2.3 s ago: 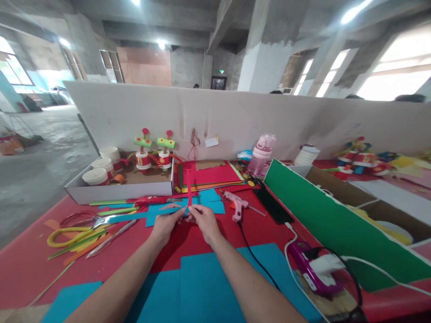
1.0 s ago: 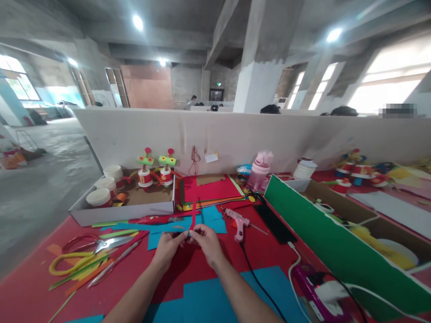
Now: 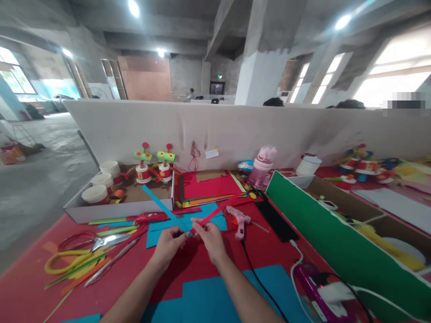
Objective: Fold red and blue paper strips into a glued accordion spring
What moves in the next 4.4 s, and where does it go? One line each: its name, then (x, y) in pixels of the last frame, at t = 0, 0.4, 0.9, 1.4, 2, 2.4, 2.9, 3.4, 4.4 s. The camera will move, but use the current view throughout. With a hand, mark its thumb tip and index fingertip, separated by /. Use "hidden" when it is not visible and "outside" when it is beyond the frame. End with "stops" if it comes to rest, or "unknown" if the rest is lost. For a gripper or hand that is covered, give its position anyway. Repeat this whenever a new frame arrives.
right hand: (194, 222)/(192, 222) (195, 223)/(194, 231) (194, 224)/(189, 225) (191, 229)/(191, 228) (199, 220)/(199, 225) (192, 227)/(191, 230) (191, 229)/(193, 231) (192, 227)/(194, 231) (194, 226)/(194, 227)

